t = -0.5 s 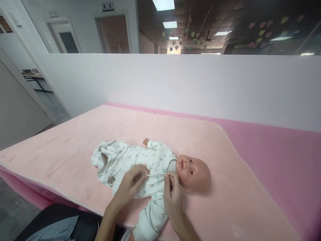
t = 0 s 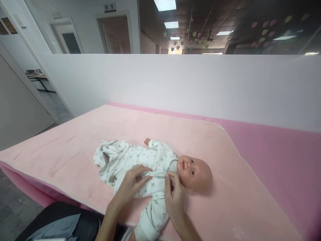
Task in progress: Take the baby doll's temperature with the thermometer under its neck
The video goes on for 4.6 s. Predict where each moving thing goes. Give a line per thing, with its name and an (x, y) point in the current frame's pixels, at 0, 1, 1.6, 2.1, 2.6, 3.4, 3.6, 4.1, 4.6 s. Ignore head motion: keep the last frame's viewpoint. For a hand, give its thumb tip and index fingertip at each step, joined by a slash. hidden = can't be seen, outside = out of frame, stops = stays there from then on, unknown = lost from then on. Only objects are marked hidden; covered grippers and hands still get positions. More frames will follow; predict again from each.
white patterned baby onesie: (141, 163) (141, 167) (141, 168) (143, 166) (144, 164) (142, 165) (142, 166) (141, 168) (138, 169)
left hand: (151, 175)/(152, 171) (140, 176)/(143, 169) (135, 170)/(137, 169) (141, 169)/(144, 164) (138, 170)/(142, 164) (137, 169)/(141, 168) (138, 168)/(142, 166) (135, 170)/(137, 172) (135, 175)/(138, 175)
right hand: (167, 176)/(165, 176) (170, 190)/(169, 185) (181, 213)/(179, 214) (184, 187)/(179, 190) (177, 167)/(177, 172) (176, 153)/(178, 159) (175, 150)/(178, 158) (178, 210)/(177, 212) (180, 220)/(178, 225)

